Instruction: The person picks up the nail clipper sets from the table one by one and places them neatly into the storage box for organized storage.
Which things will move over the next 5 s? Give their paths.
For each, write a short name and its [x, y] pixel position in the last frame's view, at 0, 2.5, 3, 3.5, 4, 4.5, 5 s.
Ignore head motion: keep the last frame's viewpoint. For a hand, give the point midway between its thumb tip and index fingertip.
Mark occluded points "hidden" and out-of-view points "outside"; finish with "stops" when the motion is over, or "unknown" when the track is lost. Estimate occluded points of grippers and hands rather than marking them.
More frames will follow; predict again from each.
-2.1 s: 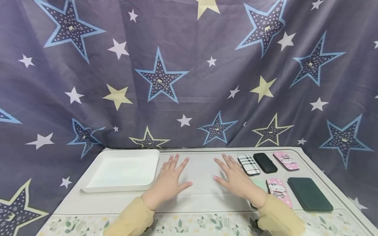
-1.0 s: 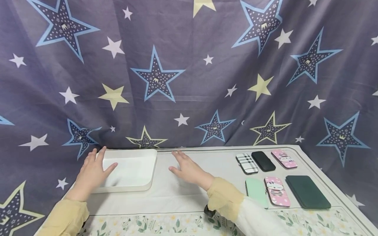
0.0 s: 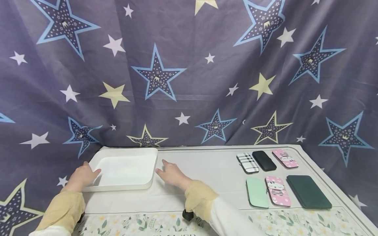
white storage tray: [121, 169] [136, 171] [143, 172] [149, 173] [157, 175] [164, 176] [171, 177]
left hand: [88, 164] [98, 169] [105, 170] [112, 171] [120, 174] [127, 176] [133, 177]
right hand: [155, 163] [165, 167] [172, 168] [179, 170] [187, 172] [194, 174] [201, 175]

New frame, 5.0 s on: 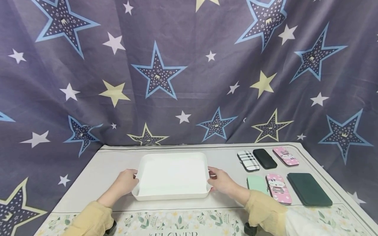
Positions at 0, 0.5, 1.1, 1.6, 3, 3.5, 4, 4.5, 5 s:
white storage tray: [172, 176] [180, 177] [188, 179] [195, 181] [200, 185] stops
left hand: [134, 175] [140, 177] [148, 178] [155, 180] [161, 172] [160, 171] stops
right hand: [202, 173] [209, 175] [218, 176] [226, 179] [231, 181] [233, 179] [247, 172] [249, 180] [249, 182]

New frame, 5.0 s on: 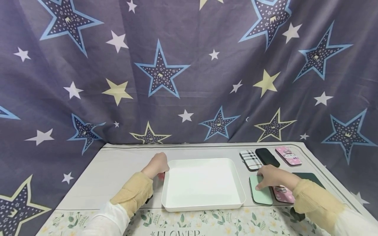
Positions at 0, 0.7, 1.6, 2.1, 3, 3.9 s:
mint green nail clipper case: [260, 190] [260, 189] [258, 188] [263, 189] [253, 175] [224, 161]
right hand: [252, 181] [251, 179] [252, 178] [254, 176] [244, 161] [221, 147]

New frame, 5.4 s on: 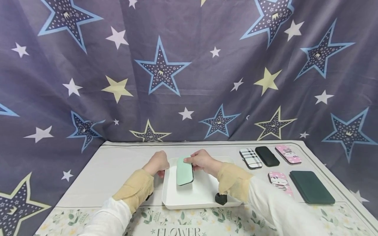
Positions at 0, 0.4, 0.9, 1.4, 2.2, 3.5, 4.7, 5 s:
mint green nail clipper case: [184, 171] [181, 173] [177, 176] stops
right hand: [183, 159] [180, 162] [175, 165] [175, 170] [177, 171] [181, 139] [244, 136] [253, 148]

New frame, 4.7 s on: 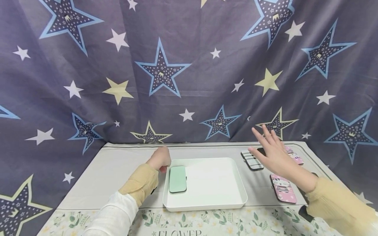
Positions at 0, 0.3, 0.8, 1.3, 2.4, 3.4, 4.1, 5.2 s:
right hand: [245, 137] [255, 150] [265, 163] [268, 173] [272, 178] [278, 179] stops

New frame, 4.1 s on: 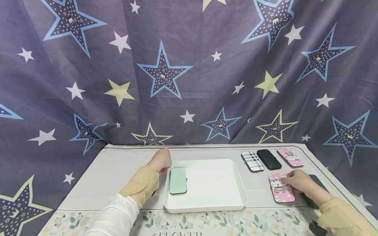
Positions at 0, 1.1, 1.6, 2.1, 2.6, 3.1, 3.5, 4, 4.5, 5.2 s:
pink cartoon nail clipper case: [282, 188] [281, 186] [278, 179] [273, 168] [259, 159] [242, 157] [230, 159] [219, 160] [205, 164] [198, 173]
right hand: [279, 180] [277, 178] [273, 171] [268, 161] [254, 151] [239, 148] [227, 150] [216, 151] [203, 155] [195, 165]

